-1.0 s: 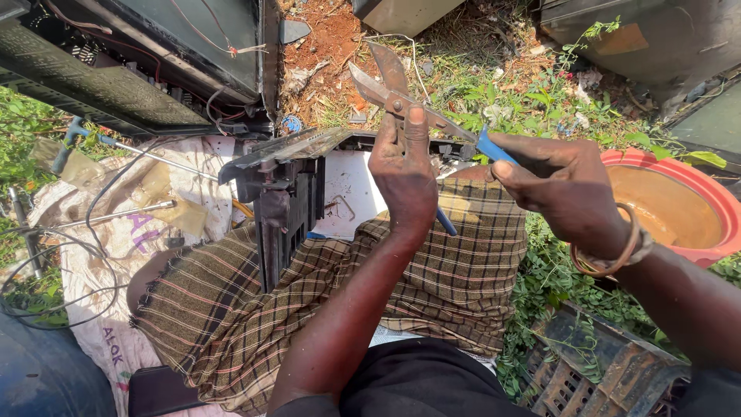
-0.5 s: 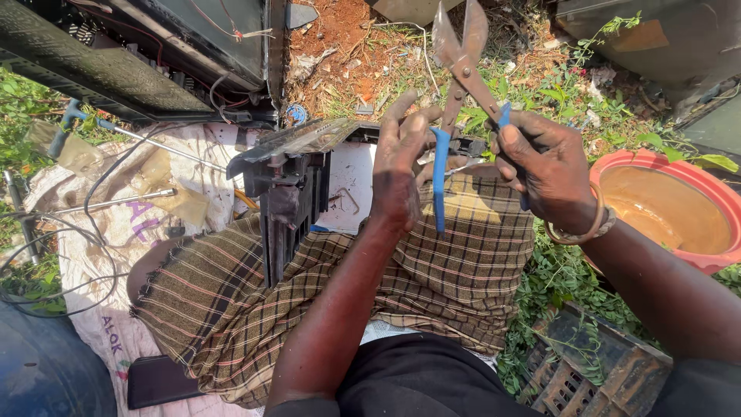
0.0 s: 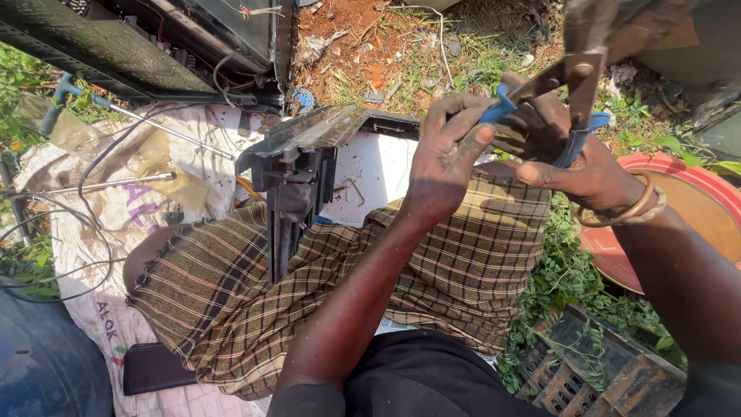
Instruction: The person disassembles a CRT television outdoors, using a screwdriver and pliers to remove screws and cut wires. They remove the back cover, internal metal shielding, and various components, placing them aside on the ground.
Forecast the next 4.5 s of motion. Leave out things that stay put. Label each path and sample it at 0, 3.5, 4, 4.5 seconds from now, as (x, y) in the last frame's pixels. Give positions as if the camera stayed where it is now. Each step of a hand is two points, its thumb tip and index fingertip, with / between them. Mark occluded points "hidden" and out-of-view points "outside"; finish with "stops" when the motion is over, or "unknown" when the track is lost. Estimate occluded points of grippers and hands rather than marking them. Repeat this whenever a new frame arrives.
blue-handled metal shears: (567, 83) (595, 60) (623, 76) (543, 67)
black plastic TV front frame: (299, 168) hidden hidden (362, 72)
right hand: (512, 174)/(501, 96) (588, 100)/(578, 105) (571, 117)/(564, 117) (531, 91)/(554, 68)

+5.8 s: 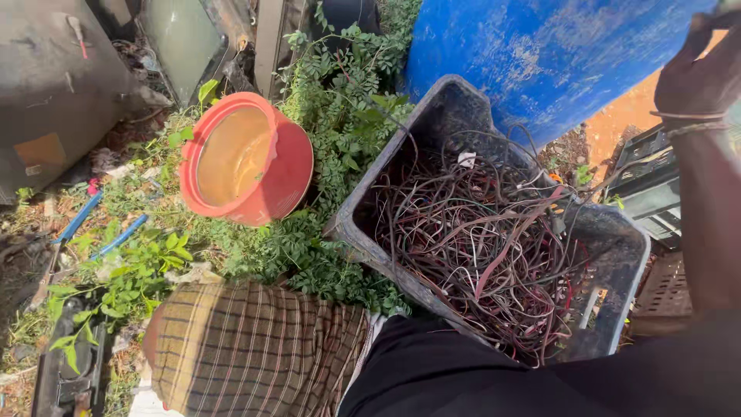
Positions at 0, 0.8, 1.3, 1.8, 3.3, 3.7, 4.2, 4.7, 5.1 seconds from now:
right hand: (664, 52)/(691, 30) outside outside (86, 15)/outside (122, 390)/(123, 381) (121, 385)/(124, 373) (130, 393)/(129, 382) (134, 386)/(137, 372) (141, 373)/(145, 361)

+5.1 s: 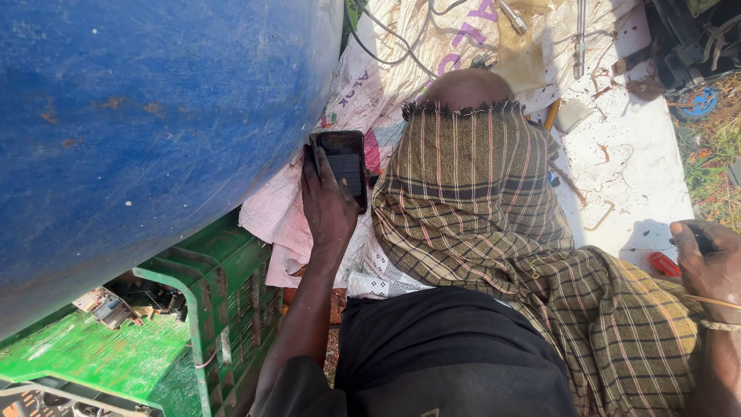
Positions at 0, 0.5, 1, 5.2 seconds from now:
phone in black flip case: (342, 168) (362, 176) (377, 169) hidden
left hand: (343, 182)/(314, 146) (330, 185)/(318, 132) (372, 165)/(350, 135) unknown
right hand: (678, 231)/(677, 234) (679, 233)/(676, 237) (682, 234)/(688, 232) outside

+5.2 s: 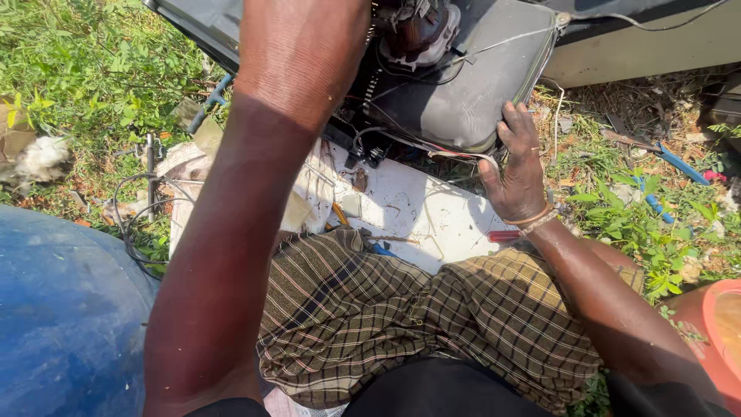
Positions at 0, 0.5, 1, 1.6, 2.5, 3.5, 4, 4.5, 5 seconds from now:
gray plastic TV back cover: hidden (384, 56) (496, 63) (507, 95) (483, 113) (447, 91) (423, 88) (442, 131) (431, 112)
CRT picture tube: (463, 75) hidden hidden hidden hidden hidden (430, 177) (430, 177) hidden
right hand: (482, 161)/(499, 126) (461, 179)/(490, 131) (454, 162)/(483, 121) (700, 128)/(642, 119) (584, 205)/(582, 187) (557, 162)/(536, 174) (587, 78)/(553, 68) (569, 128)/(540, 125) (528, 136)/(521, 140)

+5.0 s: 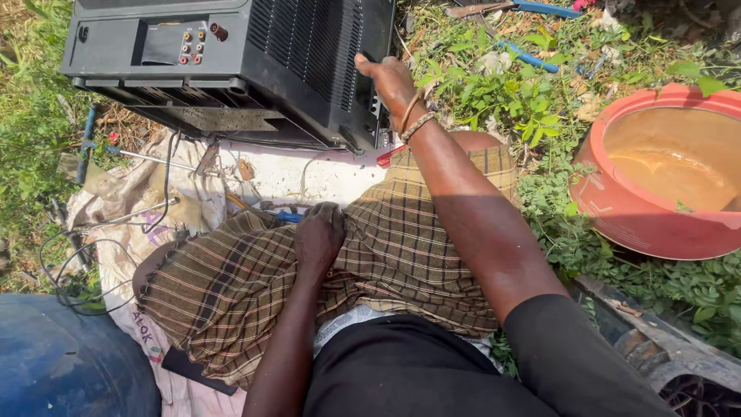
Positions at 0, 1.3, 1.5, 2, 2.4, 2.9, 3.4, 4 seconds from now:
blue-handled metal shears: (513, 14) (518, 4) (457, 20) (286, 176) (178, 180) (202, 178) (301, 201) (325, 228)
gray plastic TV back cover: (237, 64) (263, 52) stops
black power cord: (98, 261) (98, 261) (113, 255) (112, 258) (102, 258) (112, 254) (101, 260) (101, 260)
left hand: (337, 210)/(334, 209) (202, 150)/(181, 146) (209, 152)/(208, 156) (182, 151)/(178, 154) (181, 137)/(174, 142) (204, 163)/(204, 167) (152, 154)/(136, 152) (285, 157)/(238, 109)
right hand: (351, 45)/(368, 54) (548, 18)/(553, 17) (506, 59)/(504, 47) (320, 221)/(309, 166) (214, 232)/(225, 166) (230, 231)/(234, 172) (316, 235)/(330, 218) (327, 239)/(335, 225)

